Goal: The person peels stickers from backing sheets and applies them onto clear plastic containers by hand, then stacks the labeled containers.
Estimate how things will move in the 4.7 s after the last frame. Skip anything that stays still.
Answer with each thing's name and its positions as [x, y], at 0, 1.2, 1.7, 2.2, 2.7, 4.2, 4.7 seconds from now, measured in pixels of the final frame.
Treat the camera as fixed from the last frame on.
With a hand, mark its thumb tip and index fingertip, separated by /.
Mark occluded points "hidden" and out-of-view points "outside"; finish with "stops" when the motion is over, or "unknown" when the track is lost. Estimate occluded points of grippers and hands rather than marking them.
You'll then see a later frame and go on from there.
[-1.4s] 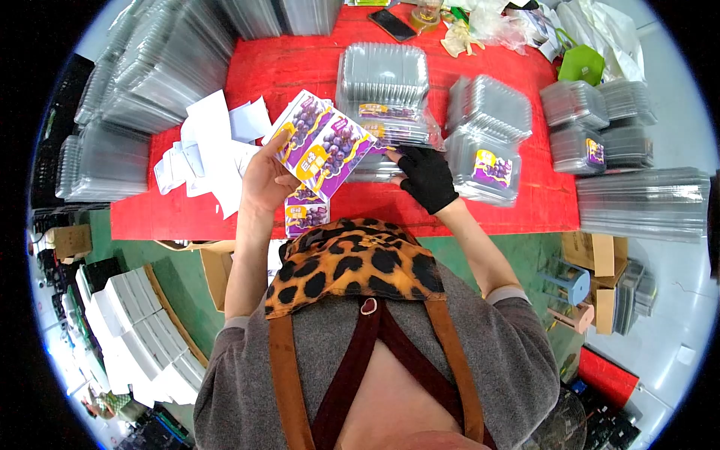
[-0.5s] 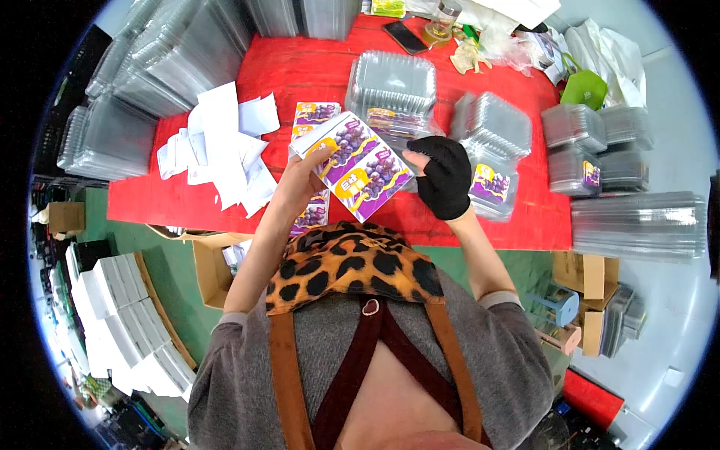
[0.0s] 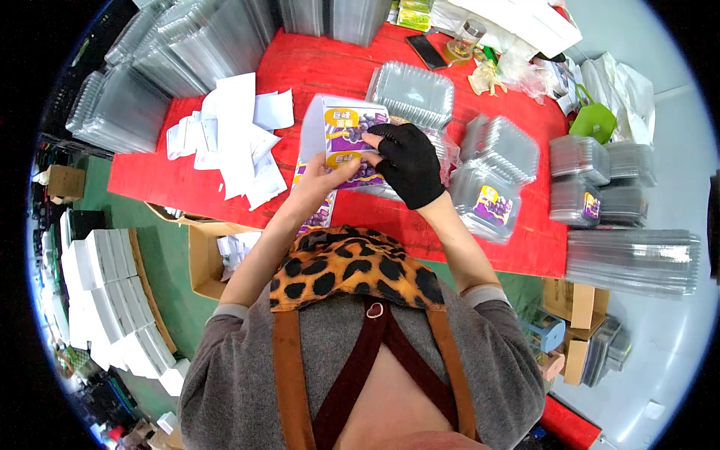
sticker backing sheet: [341, 137] [347, 115] [345, 119] [347, 123] [346, 130] [349, 151] [349, 127]
purple grape sticker: [354, 127] [403, 164] [398, 155] [400, 155] [400, 160] hidden hidden
purple grape sticker: [356, 169] [349, 115] [346, 121] [349, 124] [347, 131] [361, 160] [374, 134]
left hand: [352, 157]/[359, 153] [328, 112]/[363, 111] [328, 116]/[362, 116] [330, 118]/[363, 119] [330, 125]/[362, 126] [345, 149]/[356, 146] [358, 162]/[359, 166]
right hand: [369, 158]/[370, 138] [407, 181]/[405, 170] [402, 173]/[397, 162] [376, 187]/[377, 155] [408, 199]/[420, 167] [390, 170]/[379, 157] [399, 153]/[390, 138]

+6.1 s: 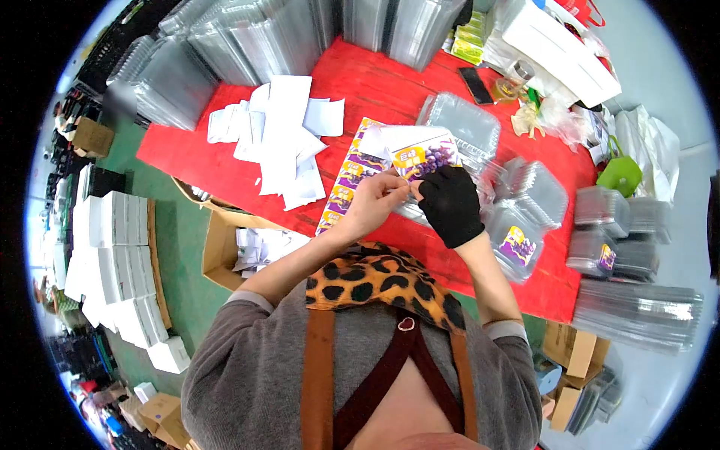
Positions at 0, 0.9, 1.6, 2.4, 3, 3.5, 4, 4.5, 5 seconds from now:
sticker backing sheet: [407, 146] [385, 161] [395, 143] [408, 141] [398, 143] [403, 144] [406, 144] [400, 149] [328, 135]
purple grape sticker: [424, 161] [408, 161] [416, 159] [511, 149] [445, 195] [442, 196] [449, 194] [452, 188] [445, 184]
left hand: [406, 189]/[409, 198] [401, 193]/[407, 189] [402, 175]/[418, 190] [405, 168]/[416, 180] [394, 142]/[419, 140] [394, 143]/[420, 143] [395, 151]/[419, 152] [391, 160]/[413, 161] [301, 101]/[306, 99]
right hand: [418, 193]/[421, 189] [428, 163]/[433, 161] [435, 169]/[434, 171] [511, 175]/[506, 174] [439, 213]/[440, 199] [429, 207]/[432, 192] [472, 227]/[473, 223] [498, 217]/[481, 210] [505, 198]/[470, 188]

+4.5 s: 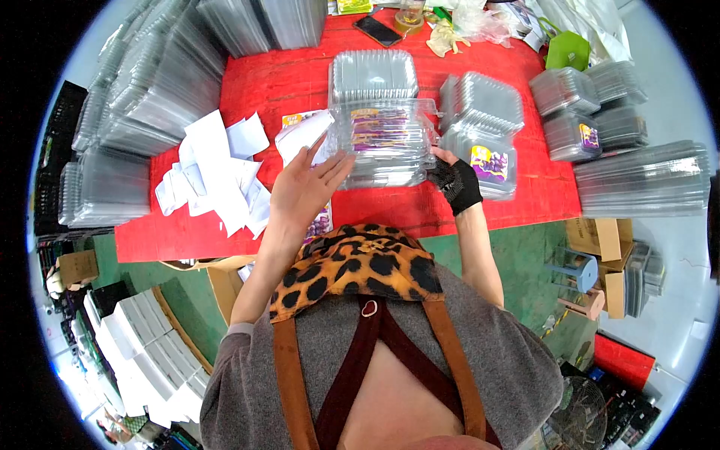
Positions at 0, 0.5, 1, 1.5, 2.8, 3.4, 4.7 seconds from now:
sticker backing sheet: [305, 136] [243, 158] [257, 175] [239, 186] [211, 195] stops
sticker backing sheet: [319, 211] [319, 211] [319, 211] [319, 211] [307, 168] [301, 155] [304, 198]
purple grape sticker: [380, 143] [380, 140] [380, 140] [378, 143] [491, 162] stops
purple grape sticker: hidden [305, 122] [305, 122] [305, 122] [301, 119] [274, 107] [375, 140]
purple grape sticker: hidden [306, 146] [306, 146] [306, 146] [304, 144] [290, 134] [304, 194]
purple grape sticker: hidden [307, 173] [307, 173] [307, 173] [307, 169] [302, 163] [307, 229]
stack of clear plastic clamshell containers: [378, 112] [376, 113] [376, 113] [377, 113] [483, 131] stops
left hand: [305, 150]/[329, 138] [206, 143]/[213, 137] [358, 181]/[362, 159] [258, 186]/[244, 171] [295, 143]/[279, 144] [275, 137]/[283, 137] [288, 186]/[302, 191]
right hand: [448, 147]/[429, 147] [449, 124]/[409, 131] [411, 151]/[408, 137] [411, 161]/[416, 133] [520, 180]/[537, 175] [451, 143]/[464, 119] [382, 159]/[378, 148]

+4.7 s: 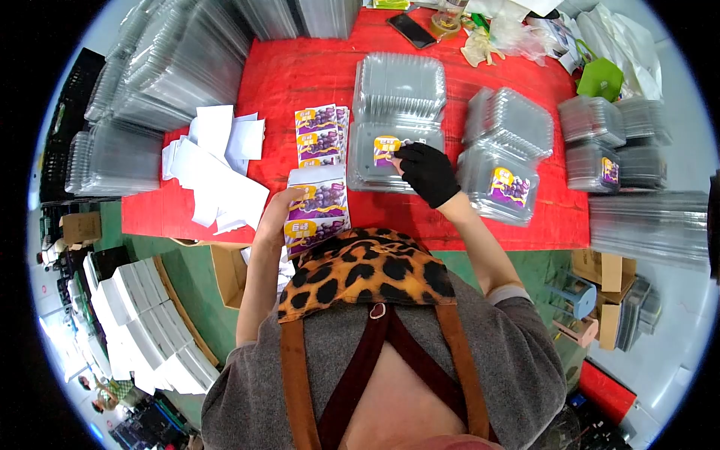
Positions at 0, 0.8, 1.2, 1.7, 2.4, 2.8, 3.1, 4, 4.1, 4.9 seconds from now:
sticker backing sheet: [317, 206] [359, 186] [333, 206] [341, 207] [376, 194] [370, 186] [367, 188] [324, 176] [328, 180] [351, 196]
purple grape sticker: [317, 200] [363, 173] [336, 176] [340, 169] [374, 143] [366, 155] [361, 153] [406, 166] [402, 156] [397, 158]
purple grape sticker: [316, 232] [360, 204] [341, 211] [344, 207] [370, 177] [376, 179] [375, 180] hidden hidden [352, 140]
purple grape sticker: hidden hidden hidden hidden [363, 207] [369, 203] [367, 209] hidden hidden [325, 186]
left hand: [301, 186]/[316, 192] [347, 219]/[347, 214] [317, 179]/[329, 175] [320, 174]/[334, 176] [358, 181]/[366, 169] [358, 175]/[362, 169] [356, 179]/[363, 170] [315, 138]/[342, 114] [317, 138]/[348, 119] [342, 161]/[352, 141]
right hand: [401, 171]/[398, 159] [422, 191]/[438, 152] [427, 196]/[429, 154] [430, 194]/[439, 147] [384, 172]/[380, 141] [377, 169]/[374, 154] [377, 162]/[373, 149] [415, 181]/[410, 170] [409, 171]/[404, 161] [417, 187]/[423, 159]

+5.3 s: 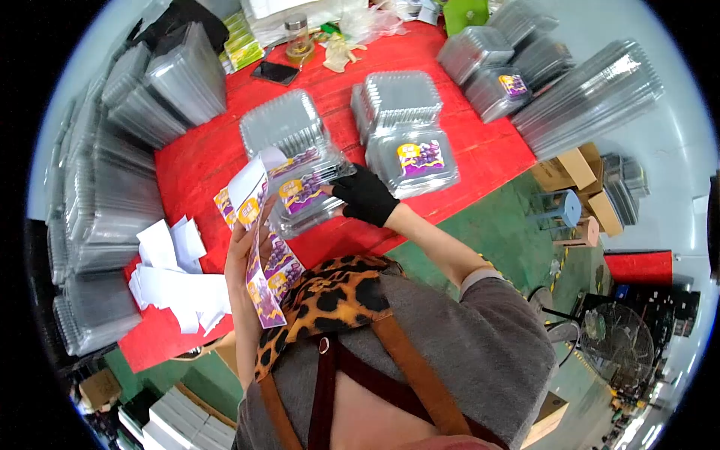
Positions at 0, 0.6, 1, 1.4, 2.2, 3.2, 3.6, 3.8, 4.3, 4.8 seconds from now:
sticker backing sheet: [258, 231] [283, 229] [286, 225] [277, 209] [274, 211] [242, 205] [242, 205] [244, 207] [253, 212] [260, 217]
purple grape sticker: [253, 206] [271, 206] [265, 191] [267, 182] [262, 200] [310, 204] [300, 190] [302, 193] [304, 192] [303, 185]
purple grape sticker: [268, 248] [287, 243] [288, 227] [281, 221] [287, 226] [231, 190] [231, 191] [233, 194] [240, 198] [249, 208]
stack of clear plastic clamshell containers: [295, 157] [296, 155] [278, 163] [278, 163] [278, 163] [284, 161] stops
left hand: [254, 226]/[255, 197] [259, 223]/[274, 216] [255, 211]/[270, 204] [269, 217]/[275, 209] [277, 222]/[285, 216] [218, 208]/[240, 188] [218, 210]/[242, 189] [219, 211]/[242, 189] [228, 211]/[244, 197] [233, 218]/[250, 201]
right hand: [338, 210]/[322, 186] [330, 197]/[328, 181] [311, 197]/[309, 211] [305, 212]/[316, 208] [283, 215]/[282, 205] [329, 214]/[317, 208] [312, 204]/[304, 195] [311, 210]/[306, 198] [333, 211]/[320, 181] [340, 210]/[324, 188]

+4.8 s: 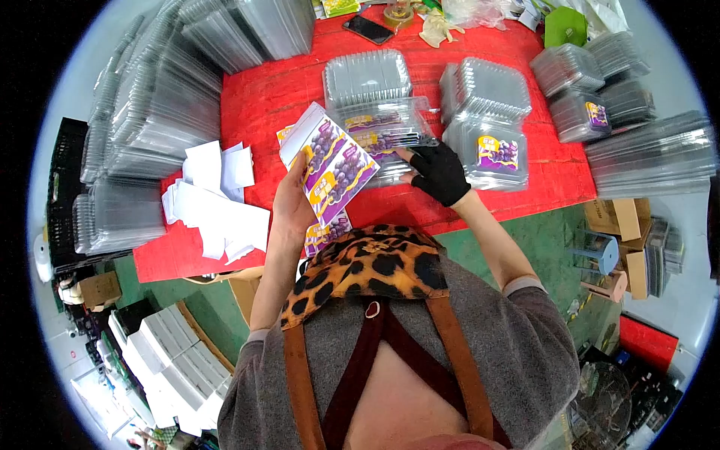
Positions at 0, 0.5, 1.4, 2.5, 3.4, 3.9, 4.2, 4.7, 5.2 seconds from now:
sticker backing sheet: [328, 161] [333, 154] [324, 146] [308, 142] [310, 148] [311, 149] [315, 151] [323, 163] [323, 143]
purple grape sticker: [321, 148] [339, 174] [330, 168] [374, 149] [373, 150] [374, 151] [373, 139] hidden hidden
left hand: [300, 154]/[323, 142] [324, 167]/[338, 169] [339, 180]/[345, 170] [305, 153]/[320, 144] [307, 159]/[323, 149] [310, 163]/[326, 151] [316, 166]/[329, 155] [326, 172]/[324, 157] [327, 182]/[335, 174]
right hand: [409, 179]/[401, 152] [403, 170]/[402, 161] [351, 176]/[353, 167] [381, 161]/[381, 152] [378, 182]/[379, 147] [397, 181]/[394, 155] [403, 175]/[399, 165] [394, 175]/[391, 166] [366, 154]/[355, 145]

